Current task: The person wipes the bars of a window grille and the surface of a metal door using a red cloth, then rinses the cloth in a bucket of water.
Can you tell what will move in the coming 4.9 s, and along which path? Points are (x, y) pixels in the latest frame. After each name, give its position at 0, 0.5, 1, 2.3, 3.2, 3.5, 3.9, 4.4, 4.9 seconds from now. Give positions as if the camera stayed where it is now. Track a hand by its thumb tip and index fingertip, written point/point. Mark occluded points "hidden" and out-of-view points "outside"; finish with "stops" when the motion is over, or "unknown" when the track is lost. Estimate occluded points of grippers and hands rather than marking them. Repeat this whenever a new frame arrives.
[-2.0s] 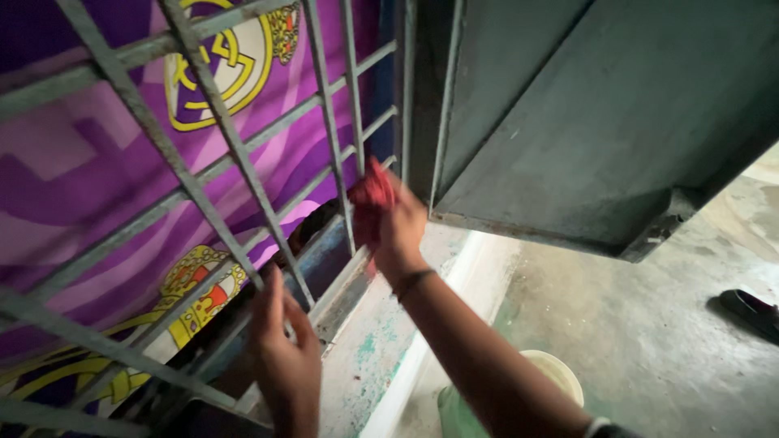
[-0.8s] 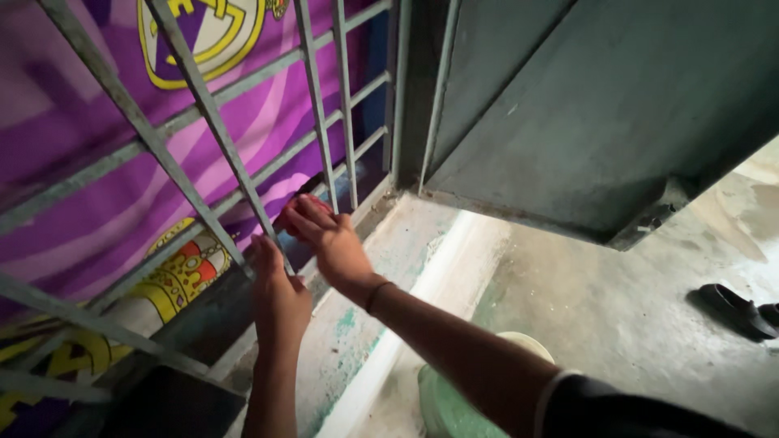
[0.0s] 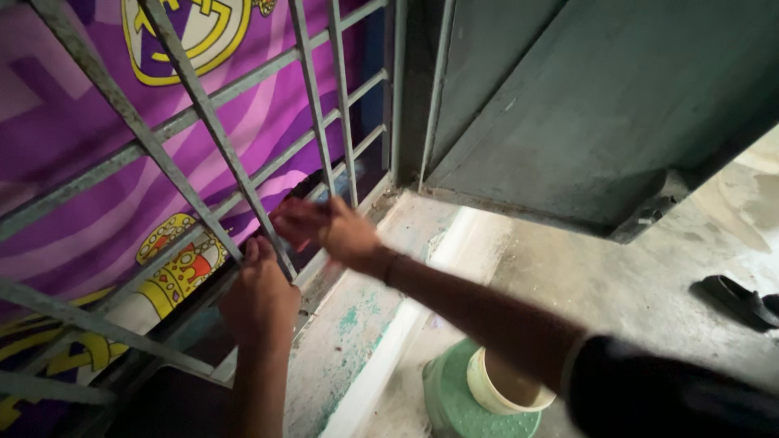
red cloth: (297, 221) (301, 151) (286, 135) (218, 67) outside outside outside outside outside
left hand: (273, 277)/(257, 239) (277, 273)/(263, 257) (243, 217)/(212, 177) (183, 135)/(167, 111) (187, 49)/outside (175, 69)/outside (157, 29)/outside unknown
right hand: (331, 232)/(275, 224) (342, 188)/(310, 138) (323, 157)/(277, 116) (304, 111)/(206, 54) (173, 5)/outside outside outside outside outside

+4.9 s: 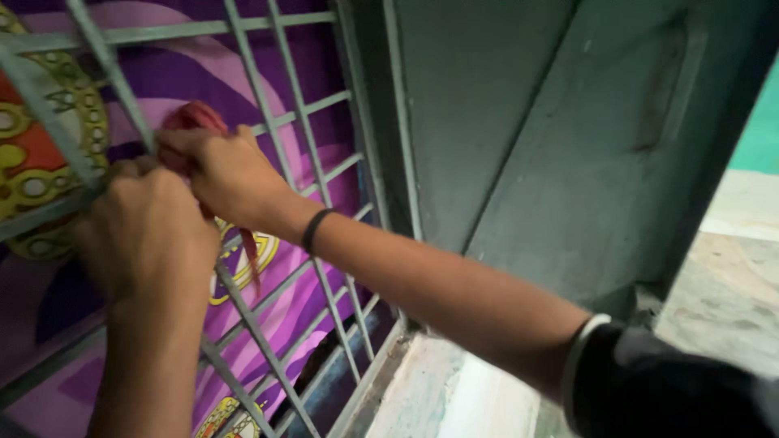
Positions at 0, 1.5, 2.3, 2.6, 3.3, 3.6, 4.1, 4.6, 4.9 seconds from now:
red cloth: (195, 125) (236, 96) outside (131, 38) (163, 81) (184, 60) outside outside outside
left hand: (197, 198)/(150, 180) (258, 244)/(171, 58) outside outside (12, 51)/outside (21, 58)/outside outside outside outside
right hand: (193, 171)/(168, 148) (216, 169)/(180, 125) outside (176, 54)/outside (129, 16)/(109, 2) (215, 56)/outside outside outside outside

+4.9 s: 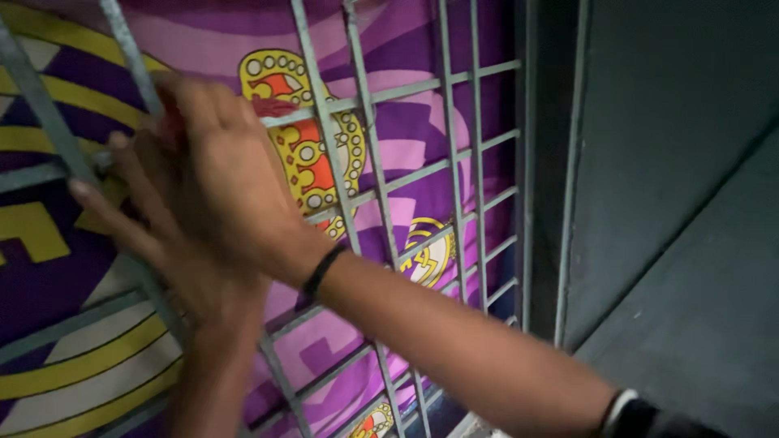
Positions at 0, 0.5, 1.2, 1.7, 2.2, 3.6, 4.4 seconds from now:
red cloth: (177, 124) (243, 154) (113, 19) (187, 158) (170, 84) (76, 243) outside
left hand: (230, 173)/(161, 136) (203, 199)/(143, 123) (90, 197)/outside (45, 183)/(13, 175) (15, 183)/(15, 191) outside outside
right hand: (157, 131)/(174, 76) (244, 135)/(235, 101) (88, 22)/outside (192, 262)/(165, 218) outside (71, 292)/(56, 260) outside

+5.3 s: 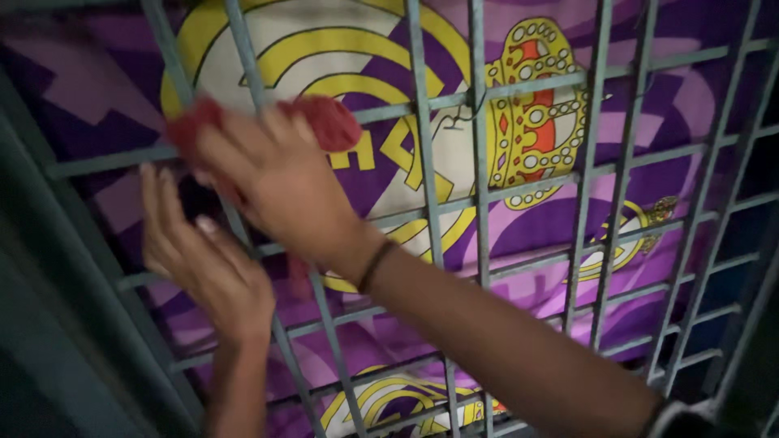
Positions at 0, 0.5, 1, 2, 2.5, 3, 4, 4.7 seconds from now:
red cloth: (262, 131) (295, 226) (341, 253) (293, 197) (267, 278) (340, 318) (135, 295) (212, 369)
left hand: (209, 217)/(175, 178) (234, 245)/(228, 261) (245, 252)/(216, 256) (231, 247)/(227, 263) (222, 263)/(224, 268) (247, 264)/(223, 268) (173, 352)/(126, 324) (207, 249)/(193, 251)
right hand: (206, 172)/(207, 141) (297, 275)/(290, 248) (314, 218)/(329, 216) (312, 162)/(311, 167) (254, 314)/(270, 298) (368, 355)/(349, 339) (153, 334)/(131, 283) (217, 269)/(224, 236)

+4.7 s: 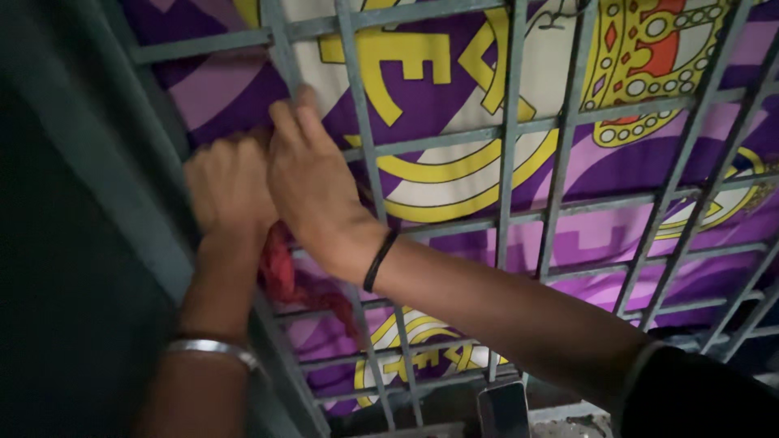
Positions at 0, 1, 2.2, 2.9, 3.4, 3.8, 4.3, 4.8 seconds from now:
red cloth: (280, 268) (295, 233) (300, 334) (273, 316) (314, 364) (356, 382) (474, 364) (426, 316)
left hand: (277, 153)/(263, 155) (308, 268)/(294, 241) (318, 360)/(306, 365) (308, 317)/(298, 309) (347, 371)/(329, 360) (383, 379)/(370, 365) (506, 363)/(485, 350) (414, 306)/(399, 283)
right hand: (288, 172)/(295, 139) (321, 281)/(316, 247) (338, 361)/(334, 343) (314, 324)/(303, 303) (344, 379)/(341, 362) (397, 392)/(386, 378) (518, 380)/(503, 357) (472, 358)/(428, 303)

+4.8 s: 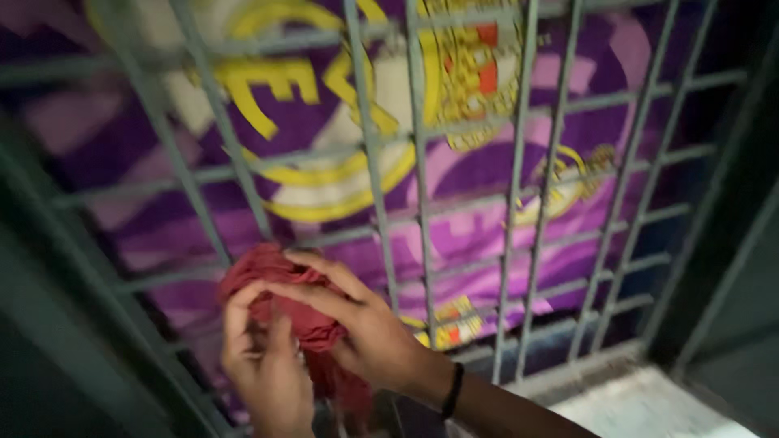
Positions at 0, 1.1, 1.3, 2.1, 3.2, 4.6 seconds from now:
red cloth: (286, 298) outside outside outside hidden hidden
left hand: (282, 293)/(266, 274) outside outside outside unknown
right hand: (329, 330)/(273, 280) (6, 45)/outside outside (33, 195)/outside unknown

